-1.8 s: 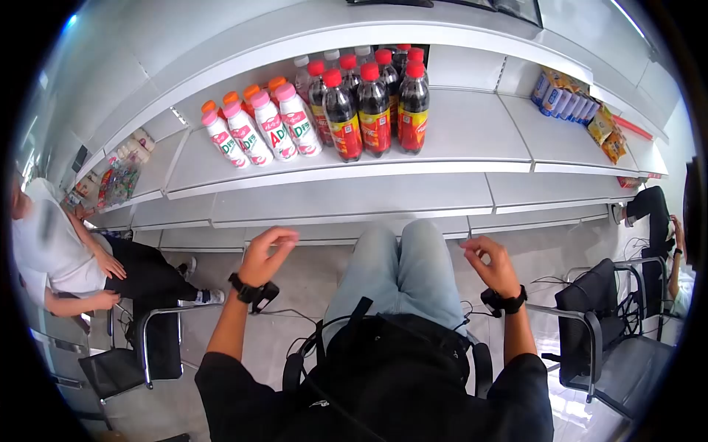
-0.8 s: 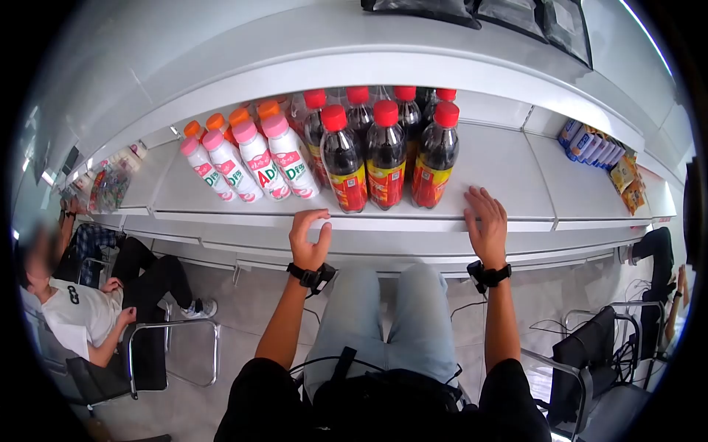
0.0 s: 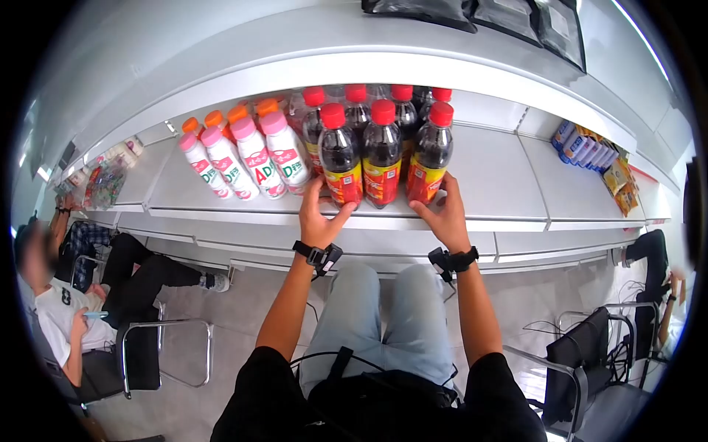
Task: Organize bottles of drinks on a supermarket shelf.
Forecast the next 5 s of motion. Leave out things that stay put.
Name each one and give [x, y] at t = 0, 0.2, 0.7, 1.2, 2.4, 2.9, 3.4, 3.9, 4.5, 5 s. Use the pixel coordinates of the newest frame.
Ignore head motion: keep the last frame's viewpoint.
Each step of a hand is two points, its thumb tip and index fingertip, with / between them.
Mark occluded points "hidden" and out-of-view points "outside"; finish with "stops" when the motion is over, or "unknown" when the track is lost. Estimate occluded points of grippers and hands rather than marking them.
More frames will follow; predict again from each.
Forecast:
cola bottle with red cap: [430, 157] [436, 159] [526, 145] hidden hidden hidden [527, 127] stops
cola bottle with red cap: [436, 99] [436, 99] [436, 99] [436, 99] [506, 140] [508, 132] [510, 124] stops
cola bottle with red cap: [382, 155] [382, 155] [382, 155] [382, 155] [382, 155] [382, 155] [382, 155] [382, 156] [492, 134] [489, 133]
cola bottle with red cap: [340, 158] [339, 158] [333, 163] [326, 168] [341, 159] stops
left hand: [353, 204]/[325, 175] [353, 204]/[325, 176] [352, 206]/[324, 178] [351, 208]/[323, 179] [353, 203]/[328, 179] [355, 205]/[329, 178] [347, 209]/[318, 184] [396, 233]/[372, 191] [477, 171]/[468, 148] [481, 145]/[479, 127]
right hand: [413, 206]/[438, 172] [423, 206]/[447, 173] [512, 162]/[529, 150] [509, 135]/[516, 127] [490, 158]/[503, 143] [491, 122]/[505, 115] [472, 148]/[478, 133] [377, 198]/[405, 164] [484, 158]/[498, 141] [489, 143]/[489, 133]

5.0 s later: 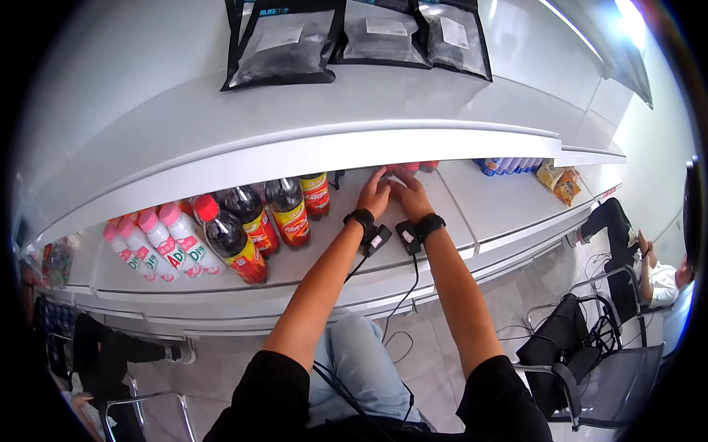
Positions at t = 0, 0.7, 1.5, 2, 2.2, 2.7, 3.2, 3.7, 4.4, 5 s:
cola bottle with red cap: [289, 212] [289, 212] [382, 195] [448, 174] [444, 173] [432, 174] [432, 169] [436, 162] stops
cola bottle with red cap: [231, 240] [231, 240] [231, 240] [231, 240] [231, 240] [231, 240] [231, 240] [231, 240] [230, 244] [372, 214]
left hand: [387, 185]/[383, 166] [311, 265]/[292, 237] [371, 253]/[362, 218] [441, 203]/[431, 181] [441, 197]/[430, 175] [441, 196]/[421, 178] [437, 194]/[420, 173] [435, 212]/[420, 185] [252, 290]/[222, 262] [364, 255]/[352, 227]
right hand: [394, 182]/[395, 171] [319, 235]/[319, 214] [374, 239]/[385, 209] [437, 192]/[454, 180] [433, 185]/[446, 173] [433, 181]/[441, 171] [432, 180]/[441, 175] [435, 195]/[446, 185] [253, 281]/[257, 250] [381, 248]/[386, 228]

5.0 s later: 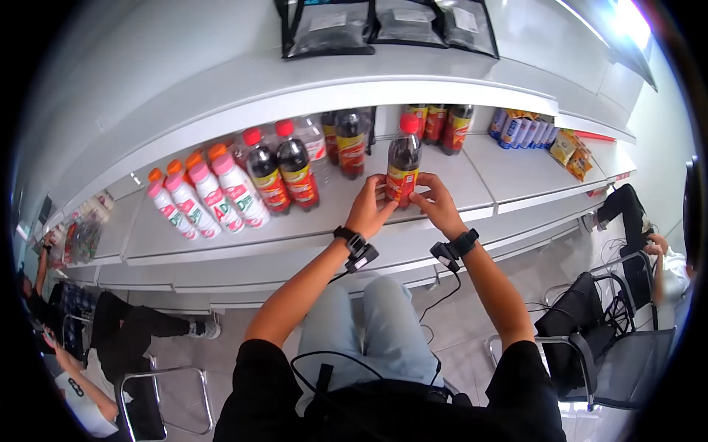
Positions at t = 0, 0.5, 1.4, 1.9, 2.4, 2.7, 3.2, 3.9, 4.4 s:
cola bottle with red cap: [404, 164] [434, 135] [441, 131] stops
cola bottle with red cap: [351, 143] [351, 143] [351, 143] [354, 143] [410, 140] [413, 137] [421, 130] stops
left hand: [397, 203]/[386, 179] [428, 163]/[427, 154] [374, 190]/[356, 162] [360, 177]/[338, 156] [399, 154]/[388, 139] [406, 145]/[396, 133] [416, 147]/[405, 132] [415, 158]/[400, 141] [316, 219]/[289, 193]
right hand: [411, 195]/[415, 180] [437, 168]/[439, 155] [390, 174]/[392, 159] [360, 173]/[369, 151] [429, 159]/[449, 152] [455, 148]/[474, 139] [449, 147]/[465, 133] [454, 153]/[476, 146] [340, 188]/[341, 171]

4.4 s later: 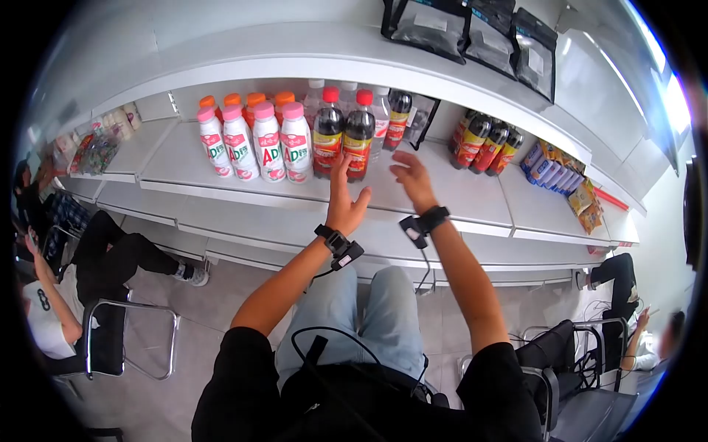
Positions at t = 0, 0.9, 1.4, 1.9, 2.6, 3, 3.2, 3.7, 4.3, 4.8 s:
cola bottle with red cap: [357, 137] [461, 154] [510, 168] stops
clear water bottle: [379, 123] [379, 123] [379, 123] [379, 123] [374, 128] [404, 136] [453, 149] [498, 163] [490, 162] [400, 137]
left hand: [366, 189]/[350, 158] [438, 185]/[435, 159] [491, 196]/[495, 176] [473, 202]/[471, 174] [372, 166]/[356, 149] [387, 180]/[380, 158] [431, 194]/[427, 167] [483, 198]/[481, 170] [477, 197]/[471, 166] [394, 187]/[380, 155]
right hand: [392, 169]/[396, 155] [446, 187]/[462, 172] [497, 185]/[512, 176] [501, 190]/[508, 184] [362, 153]/[387, 134] [389, 165]/[408, 147] [434, 177]/[451, 163] [485, 177]/[503, 171] [478, 190]/[493, 175] [393, 172]/[409, 159]

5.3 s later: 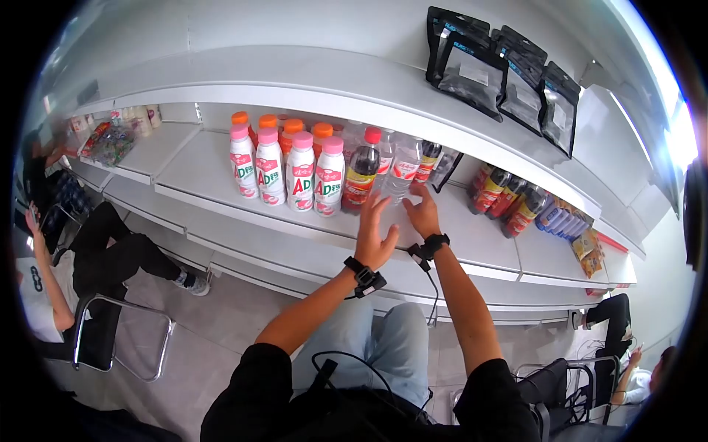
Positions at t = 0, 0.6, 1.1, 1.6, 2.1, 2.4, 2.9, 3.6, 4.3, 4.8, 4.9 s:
cola bottle with red cap: [362, 171] [381, 163] [413, 229] [455, 209] [457, 200] [471, 200] [483, 203] [497, 205] stops
cola bottle with red cap: [426, 161] [423, 172] [436, 176] [499, 213] [492, 208] [493, 206] [502, 210] [516, 212] stops
left hand: [393, 226]/[388, 197] [394, 171]/[384, 131] [415, 243]/[424, 211] [468, 220]/[456, 186] [450, 228]/[449, 202] [462, 227]/[460, 203] [467, 229]/[463, 210] [480, 222]/[476, 211] [432, 213]/[435, 210] [435, 218]/[436, 217] [434, 219]/[436, 217]
right hand: [407, 199]/[419, 186] [421, 160]/[440, 147] [430, 185]/[453, 170] [490, 227]/[510, 213] [480, 229]/[496, 216] [476, 231]/[491, 216] [489, 233]/[499, 229] [494, 236]/[504, 226] [488, 231]/[487, 230] stops

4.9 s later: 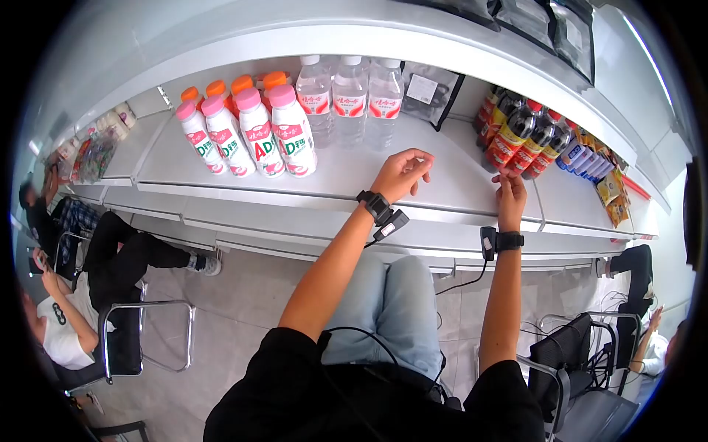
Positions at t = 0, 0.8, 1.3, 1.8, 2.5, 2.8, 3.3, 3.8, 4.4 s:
black pouch with white label: [429, 94] [429, 94] [429, 94] [445, 83] [459, 164] [514, 174] outside outside outside
left hand: [430, 164]/[433, 161] [432, 169]/[435, 163] [428, 164]/[432, 157] [420, 161]/[421, 154] [439, 193]/[436, 178] [451, 282]/[459, 260] outside outside [387, 153]/[391, 147]
right hand: [503, 175]/[500, 172] [501, 176]/[498, 172] [471, 170]/[464, 163] [440, 112]/[446, 112] [497, 191]/[501, 195] [579, 231]/[593, 194] outside [624, 88]/[595, 68] [437, 141]/[453, 127]

